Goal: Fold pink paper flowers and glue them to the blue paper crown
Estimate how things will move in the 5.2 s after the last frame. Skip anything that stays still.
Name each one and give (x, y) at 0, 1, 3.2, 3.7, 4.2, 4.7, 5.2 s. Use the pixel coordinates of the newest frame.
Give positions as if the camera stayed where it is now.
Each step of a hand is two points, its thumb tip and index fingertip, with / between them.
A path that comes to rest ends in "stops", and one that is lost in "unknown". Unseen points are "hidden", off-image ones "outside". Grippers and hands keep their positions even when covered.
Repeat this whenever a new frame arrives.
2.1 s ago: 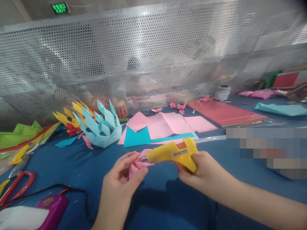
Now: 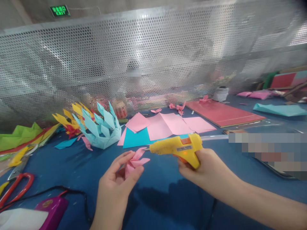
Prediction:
yellow hot glue gun: (180, 148) (181, 151) hidden (114, 164) stops
pink folded paper flower: (136, 163) (136, 165) (131, 179) (146, 181) (151, 188) (156, 192) (159, 193)
left hand: (140, 163)/(133, 153) (142, 165)/(135, 154) (137, 181)/(131, 172) (154, 186)/(148, 175) (163, 195)/(153, 184) (157, 189)/(156, 198) (156, 191)/(160, 198)

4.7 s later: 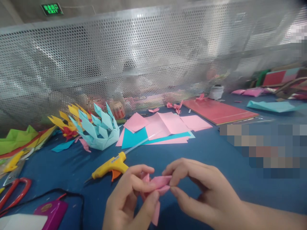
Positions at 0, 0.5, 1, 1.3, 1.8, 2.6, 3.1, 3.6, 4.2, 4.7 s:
pink folded paper flower: (155, 190) (157, 192) (155, 191) (159, 193) (159, 193) (162, 191) (165, 191) (166, 184) (162, 186) (162, 188)
left hand: (155, 187)/(155, 196) (154, 190)/(158, 196) (158, 187)/(161, 186) (159, 192)/(165, 195) (159, 191)/(164, 194) (165, 192)/(164, 193) (165, 196)/(164, 202) (173, 210)/(165, 184) (161, 183)/(155, 182) (165, 189)/(163, 188)
right hand: (175, 186)/(174, 191) (175, 184)/(179, 193) (174, 184)/(171, 185) (169, 191)/(169, 179) (170, 186)/(168, 171) (176, 190)/(175, 184) (177, 198)/(173, 195) (176, 208)/(163, 209) (167, 173)/(167, 178) (162, 178)/(165, 186)

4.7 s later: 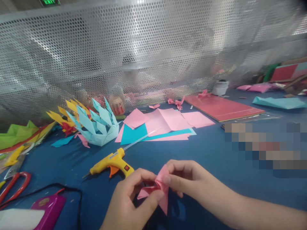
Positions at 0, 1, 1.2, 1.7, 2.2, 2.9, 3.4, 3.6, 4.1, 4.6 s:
pink folded paper flower: (159, 188) (164, 199) (164, 199) (163, 205) (165, 210) (154, 169) (161, 174) (160, 174) (163, 179) (165, 181)
left hand: (162, 189)/(161, 188) (158, 194)/(162, 197) (154, 191)/(163, 192) (150, 188)/(158, 200) (156, 189)/(162, 196) (160, 183)/(151, 173) (155, 178)/(155, 182) (154, 179)/(153, 183) (163, 190)/(155, 191) (163, 187)/(157, 185)
right hand: (159, 178)/(163, 186) (161, 190)/(169, 196) (160, 187)/(171, 197) (159, 191)/(168, 197) (172, 207)/(169, 209) (166, 164)/(164, 164) (162, 179)/(154, 178) (160, 183)/(155, 183) (159, 192)/(160, 194) (160, 192)/(162, 183)

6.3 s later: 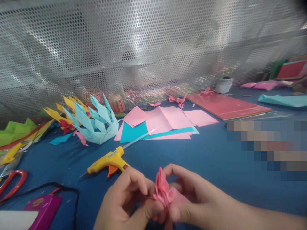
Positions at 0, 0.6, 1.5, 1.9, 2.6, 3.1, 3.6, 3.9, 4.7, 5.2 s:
pink folded paper flower: (164, 190) (159, 180) (160, 176) (160, 187) (155, 191) (151, 193) (152, 192) (154, 190) (157, 171) (158, 173)
left hand: (161, 195)/(139, 197) (160, 187)/(149, 184) (156, 182)/(153, 180) (175, 204)/(169, 190) (170, 205)/(162, 194) (168, 201)/(159, 200) (169, 203)/(164, 193) (168, 203)/(164, 193) unknown
right hand: (166, 206)/(164, 190) (167, 188)/(173, 184) (186, 169)/(174, 185) (183, 177)/(175, 193) (187, 201)/(173, 204) (175, 191)/(173, 198) (172, 194)/(167, 195) (176, 193)/(167, 196) (178, 173)/(176, 179) (177, 174)/(177, 180)

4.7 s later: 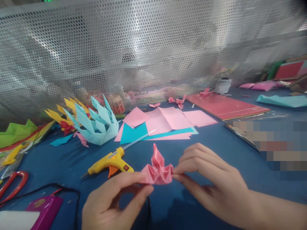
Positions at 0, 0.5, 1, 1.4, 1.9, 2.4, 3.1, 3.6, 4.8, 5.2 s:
pink folded paper flower: (157, 171) (158, 172) (158, 168) (159, 169) (158, 172) (157, 170) (160, 173) (158, 173) (159, 177) (157, 168)
right hand: (177, 172)/(175, 178) (176, 173)/(176, 179) (175, 172)/(175, 177) (176, 174)/(176, 179) (176, 175)/(176, 182) (176, 175)/(176, 182) (178, 176)/(178, 187) (175, 174)/(175, 180) (175, 178)/(173, 183) (175, 170)/(171, 174)

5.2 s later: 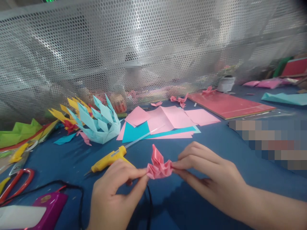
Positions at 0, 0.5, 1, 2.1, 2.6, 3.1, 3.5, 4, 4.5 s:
yellow hot glue gun: (113, 158) (113, 158) (113, 158) (113, 158) (123, 145) (134, 133) (165, 131) (167, 132) (169, 131)
pink folded paper flower: (159, 166) (159, 169) (158, 169) (142, 163) (98, 150) (120, 211) (127, 165) (137, 185) (133, 180)
left hand: (143, 174)/(147, 180) (144, 175)/(149, 183) (143, 175)/(146, 187) (136, 165)/(132, 141) (99, 160)/(101, 174) unknown
right hand: (177, 167)/(173, 171) (176, 168)/(172, 173) (179, 169)/(173, 176) (156, 177)/(149, 166) unknown

